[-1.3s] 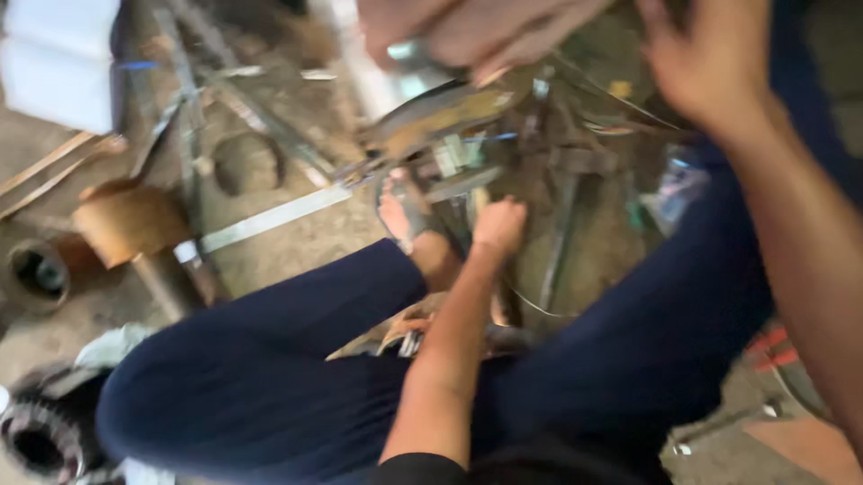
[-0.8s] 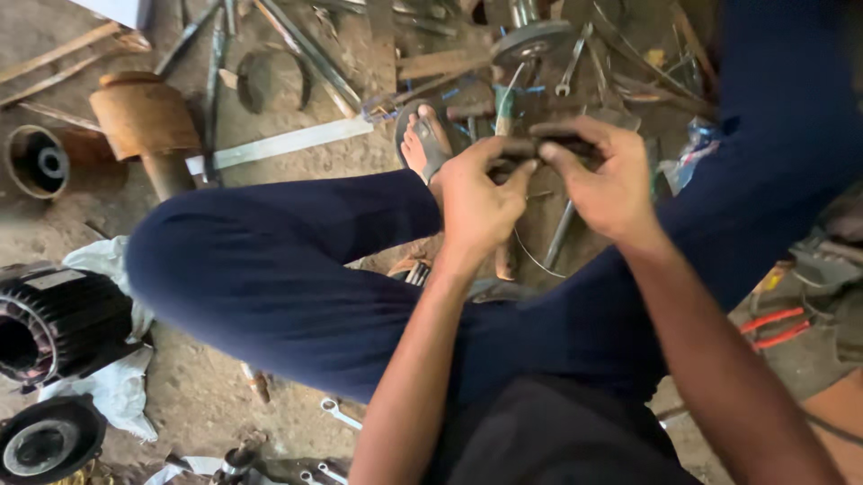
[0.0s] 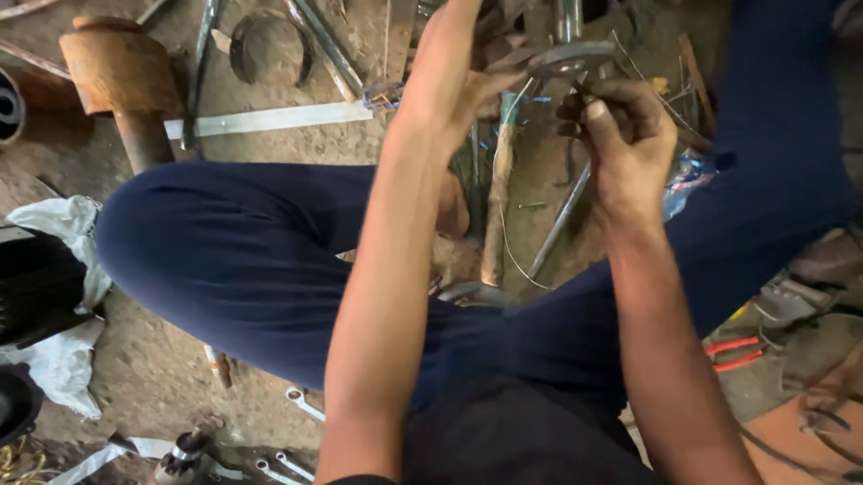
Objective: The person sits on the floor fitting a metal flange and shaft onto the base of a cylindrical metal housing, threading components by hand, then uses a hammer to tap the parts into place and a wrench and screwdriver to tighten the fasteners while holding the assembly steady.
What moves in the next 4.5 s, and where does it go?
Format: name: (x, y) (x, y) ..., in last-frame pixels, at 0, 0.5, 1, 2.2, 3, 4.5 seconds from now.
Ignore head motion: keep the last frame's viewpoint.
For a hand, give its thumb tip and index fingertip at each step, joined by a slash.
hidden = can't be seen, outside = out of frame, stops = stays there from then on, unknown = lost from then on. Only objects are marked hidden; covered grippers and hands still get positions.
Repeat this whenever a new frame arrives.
cylindrical metal housing with shaft and flange: (569, 27) outside (532, 17) (572, 52) (568, 45) (575, 42)
small dark metal piece: (573, 115) (583, 113) (634, 99) hidden hidden hidden
left hand: outside/(503, 17) outside outside (495, 22)/(539, 25) (490, 25)/(548, 20) (544, 56)/(540, 70)
right hand: (587, 107)/(593, 94) (593, 115)/(601, 98) (609, 89)/(623, 77) (621, 61)/(624, 16) unknown

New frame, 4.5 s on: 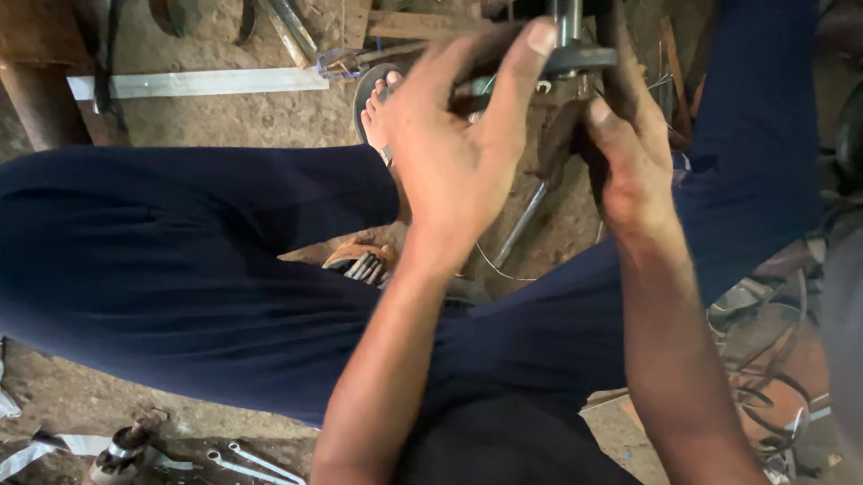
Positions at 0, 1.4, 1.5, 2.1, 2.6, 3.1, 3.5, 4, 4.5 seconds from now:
cylindrical metal housing with shaft and flange: (568, 30) (540, 44) (539, 45) (544, 29) (552, 20) outside outside outside outside
small dark metal piece: (492, 51) (513, 66) (514, 66) (535, 56) (544, 56) (542, 50) (538, 43) (529, 43) (536, 46)
small dark metal piece: hidden hidden hidden hidden hidden (641, 39) (635, 31) (607, 35) (613, 28)
left hand: (530, 42)/(523, 56) (575, 21)/(549, 45) (576, 22)/(550, 45) (573, 24)/(557, 16) (577, 32)/(560, 12) (587, 12)/(553, 5) (579, 7)/(545, 10) (571, 17)/(543, 4) (583, 16)/(549, 12)
right hand: (598, 106)/(605, 20) (622, 93)/(605, 30) (627, 93)/(608, 28) (653, 94)/(612, 27) (679, 88)/(611, 20) (646, 36)/(660, 27) (605, 18)/(620, 24) (623, 74)/(619, 40) (672, 104)/(631, 32)

